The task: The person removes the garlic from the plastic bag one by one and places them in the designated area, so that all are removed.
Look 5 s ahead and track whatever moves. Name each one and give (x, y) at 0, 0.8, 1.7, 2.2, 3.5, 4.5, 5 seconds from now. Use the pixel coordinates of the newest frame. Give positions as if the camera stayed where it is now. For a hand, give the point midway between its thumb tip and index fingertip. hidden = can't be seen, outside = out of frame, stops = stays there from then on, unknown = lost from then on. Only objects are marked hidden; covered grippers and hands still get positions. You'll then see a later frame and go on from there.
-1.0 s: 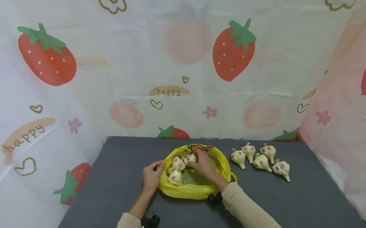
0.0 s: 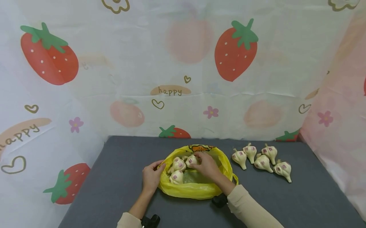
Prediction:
white garlic bulb with purple marks: (192, 161) (191, 161) (195, 158) (202, 153) (229, 152) (245, 162) (248, 168)
right hand: (188, 156) (187, 156) (190, 154) (197, 150) (221, 148) (237, 155) (240, 161)

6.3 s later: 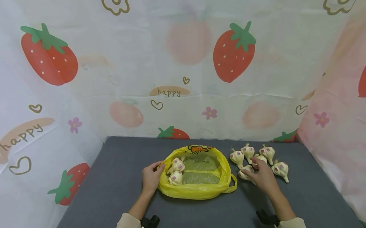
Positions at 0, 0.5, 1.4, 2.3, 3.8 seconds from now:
right hand: (239, 160) (218, 155) (191, 160) (174, 168) (178, 168)

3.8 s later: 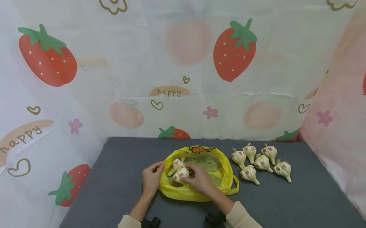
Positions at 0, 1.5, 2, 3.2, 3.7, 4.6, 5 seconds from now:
white garlic bulb with purple marks: (181, 175) (209, 158) (223, 153) (253, 160) (262, 164) (266, 177) (266, 179)
right hand: (179, 169) (207, 152) (220, 149) (248, 153) (255, 157) (259, 169) (260, 170)

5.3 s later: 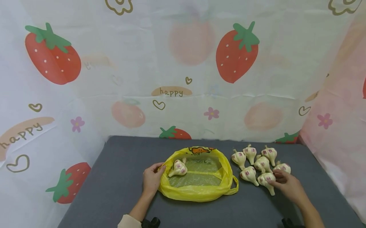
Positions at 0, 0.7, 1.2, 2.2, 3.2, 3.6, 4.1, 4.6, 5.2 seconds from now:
right hand: (261, 170) (250, 156) (225, 153) (196, 155) (180, 161) (176, 162) stops

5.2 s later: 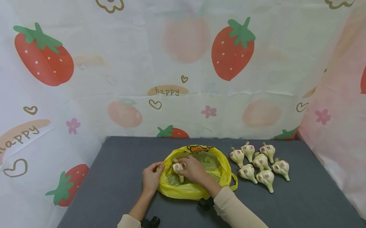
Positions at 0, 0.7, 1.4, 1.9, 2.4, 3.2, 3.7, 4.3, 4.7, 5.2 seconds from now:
white garlic bulb with purple marks: (179, 168) (180, 168) (185, 165) (190, 163) (199, 159) (218, 157) (228, 157) (246, 161) (258, 165) (273, 171)
right hand: (175, 163) (176, 162) (182, 159) (187, 158) (195, 155) (213, 153) (223, 153) (240, 154) (251, 158) (265, 163)

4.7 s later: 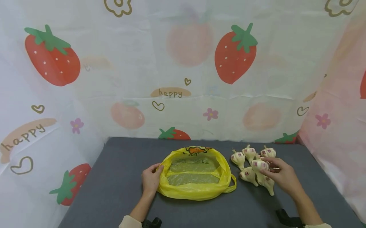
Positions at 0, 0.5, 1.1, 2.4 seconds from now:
white garlic bulb with purple marks: (260, 167) (274, 174) (283, 181) (284, 187)
right hand: (252, 160) (266, 166) (274, 172) (274, 177)

